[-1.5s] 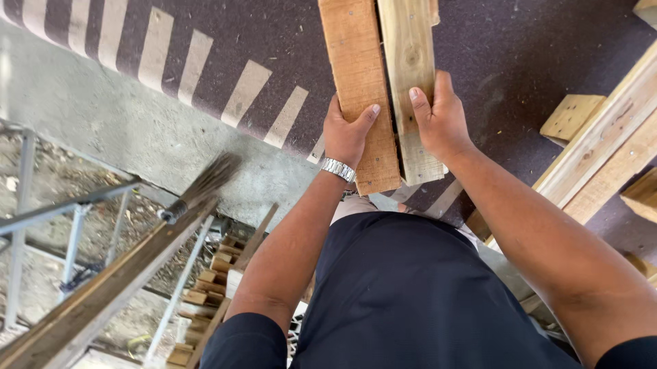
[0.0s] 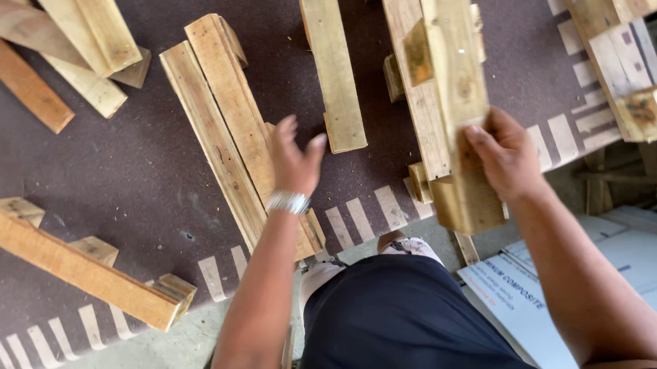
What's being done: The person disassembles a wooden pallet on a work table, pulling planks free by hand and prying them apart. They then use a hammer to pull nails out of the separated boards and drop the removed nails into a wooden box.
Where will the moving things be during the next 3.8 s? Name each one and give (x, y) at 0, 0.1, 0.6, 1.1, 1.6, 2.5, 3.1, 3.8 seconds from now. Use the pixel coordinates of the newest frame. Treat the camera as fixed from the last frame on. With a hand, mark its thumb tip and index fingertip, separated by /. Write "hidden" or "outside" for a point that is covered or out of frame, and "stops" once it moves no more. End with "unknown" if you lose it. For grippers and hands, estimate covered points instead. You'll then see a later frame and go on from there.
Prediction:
yellowish knotted pallet runner with blocks: (460, 92) (438, 85) (362, 72) (354, 87) (354, 89) (303, 131) (306, 141) (296, 145)
pale pallet runner with blocks: (334, 72) (334, 72) (322, 99) (314, 89) (316, 95) (322, 95) stops
left hand: (315, 141)/(286, 123) (348, 106)/(309, 97) (339, 143)/(323, 145) (355, 125)/(299, 112) (354, 124)/(298, 111) (249, 128)/(231, 103) (265, 152)/(245, 128) (264, 155)/(245, 130)
right hand: (472, 127)/(469, 131) (447, 112)/(442, 114) (369, 87)/(369, 82) (356, 107)/(367, 100) (355, 106)/(367, 101) (317, 159)/(317, 146) (311, 161)/(319, 165) (302, 164)/(316, 154)

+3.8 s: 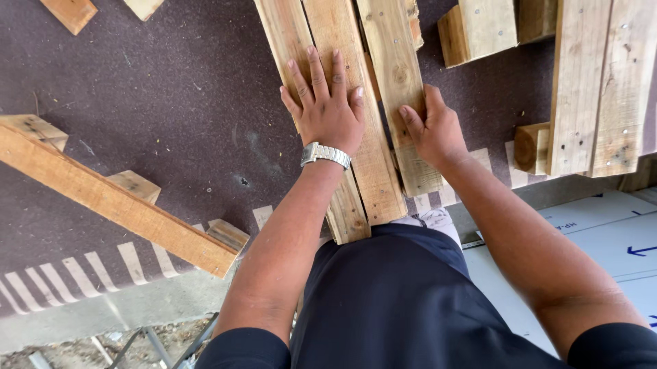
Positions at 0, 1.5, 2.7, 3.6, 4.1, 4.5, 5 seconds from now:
yellowish knotted pallet runner with blocks: (397, 82) (412, 116) (239, 134) (182, 166) (196, 172) (193, 178) (205, 180)
tan pallet runner with blocks: (356, 108) (356, 108) (356, 108) (253, 131) (211, 158) (208, 163) (217, 164)
left hand: (357, 90)/(336, 52) (415, 167)/(423, 125) (230, 230)/(182, 212) (232, 179)/(215, 195) (227, 176)/(208, 190) (225, 180)/(203, 186) (231, 179)/(206, 187)
right hand: (403, 107)/(419, 96) (417, 135)/(419, 121) (398, 65)/(427, 2) (281, 130)/(289, 114) (221, 155)/(234, 144) (228, 166)/(236, 150) (231, 164)/(236, 147)

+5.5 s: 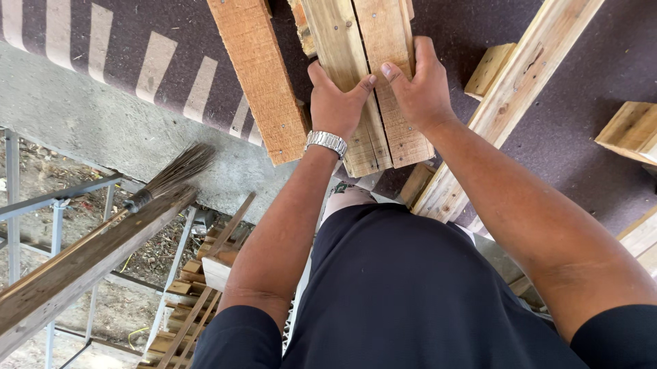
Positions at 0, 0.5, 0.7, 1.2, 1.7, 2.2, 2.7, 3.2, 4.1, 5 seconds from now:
yellowish knotted pallet runner with blocks: (339, 51) (338, 46) (334, 36) (335, 33) (328, 16) outside outside (464, 45) (478, 82) (190, 44)
streaked pallet runner with blocks: (515, 92) (515, 92) (515, 92) (515, 92) (515, 92) (515, 92) (515, 92) (515, 92) (584, 133) (231, 64)
tan pallet runner with blocks: (390, 59) (388, 50) (387, 43) (387, 35) (390, 20) outside (569, 116) (570, 107) (568, 94) (376, 5)
left hand: (372, 77)/(325, 63) (372, 74)/(328, 64) (372, 74)/(324, 57) (373, 75)/(330, 62) (369, 73)/(326, 62) (368, 74)/(323, 56) (366, 68)/(309, 45) (452, 136)/(413, 95) (461, 157)/(448, 121) (233, 173)/(226, 109)
right hand: (388, 64)/(403, 54) (386, 62)/(404, 50) (387, 60)/(402, 51) (389, 59)/(404, 49) (396, 47)/(413, 43) (647, 148)/outside (534, 148)/(541, 151) (516, 158)/(521, 151) (519, 159)/(494, 140) (342, 163)/(333, 101)

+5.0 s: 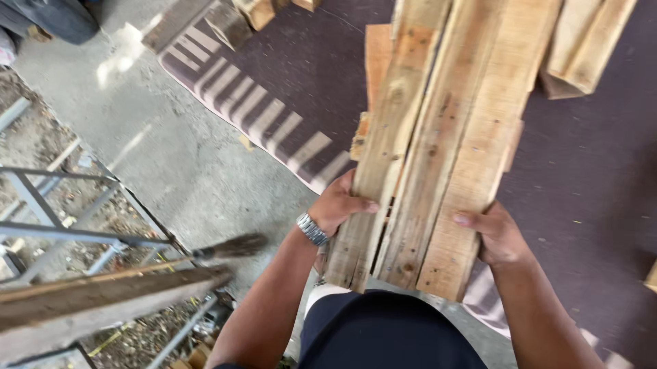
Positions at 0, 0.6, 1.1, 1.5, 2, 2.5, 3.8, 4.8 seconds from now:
orange-brown pallet runner with blocks: (378, 62) (378, 62) (378, 62) (403, 74) (588, 176) hidden (606, 237) (606, 237)
yellowish knotted pallet runner with blocks: (388, 133) (261, 110) (273, 90) (274, 82) (270, 79) (268, 85) (275, 66) (277, 69)
streaked pallet runner with blocks: (436, 133) (294, 100) (311, 75) stops
tan pallet runner with blocks: (491, 138) (331, 104) (343, 83) (344, 86) (344, 86) (344, 86) (478, 174) (506, 168)
left hand: (376, 209)/(381, 174) (257, 151)/(264, 133) (272, 127)/(262, 121) (266, 132)/(263, 128) (269, 123)/(266, 122) (268, 126)/(255, 119) (273, 116)/(256, 111) (273, 119)/(255, 112)
right hand: (458, 217)/(447, 186) (315, 146)/(312, 139) (325, 134)/(351, 118) (376, 165)/(407, 128) (520, 250)/(583, 237) unknown

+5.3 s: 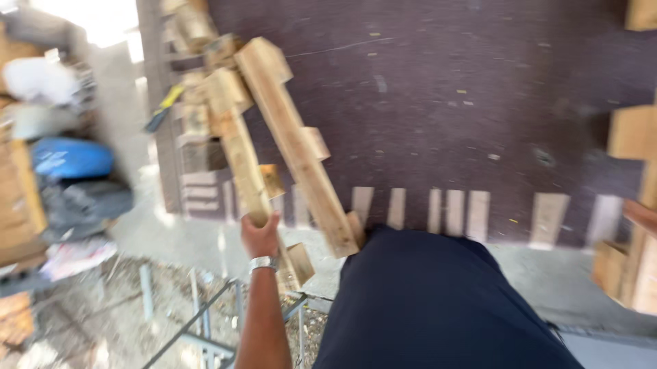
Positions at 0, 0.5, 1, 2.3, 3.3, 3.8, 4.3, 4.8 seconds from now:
yellowish knotted pallet runner with blocks: (244, 169) (241, 124) (437, 99) (437, 112) (440, 115) (444, 105) (451, 107) (449, 102)
streaked pallet runner with blocks: (298, 149) (298, 149) (298, 149) (383, 120) (288, 141) (259, 141) (195, 155) (314, 112)
left hand: (276, 212)/(260, 216) (284, 189)/(259, 188) (445, 141)/(427, 137) (414, 158)/(375, 146) (313, 178)/(287, 171) (265, 204)/(245, 186) (176, 139)/(198, 133) (331, 141)/(307, 90)

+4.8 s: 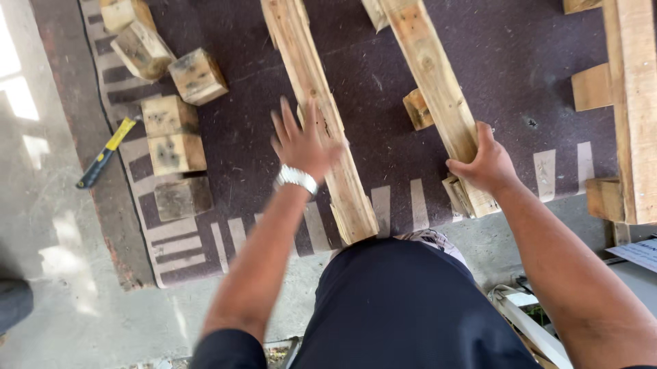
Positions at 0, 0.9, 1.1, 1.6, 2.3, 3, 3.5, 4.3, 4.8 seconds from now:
yellowish knotted pallet runner with blocks: (439, 92) (444, 88) (441, 80) (445, 76) (454, 83) (444, 44) stops
streaked pallet runner with blocks: (320, 118) (266, 153) (260, 147) (256, 82) stops
left hand: (342, 145)/(310, 96) (306, 203)/(262, 163) (299, 200)/(253, 163) (253, 67)/(214, 19) outside outside outside outside outside
right hand: (450, 165)/(479, 124) (439, 167)/(474, 151) (433, 164)/(469, 147) (435, 174)/(468, 159) (445, 194)/(481, 175) (521, 4)/outside outside outside outside

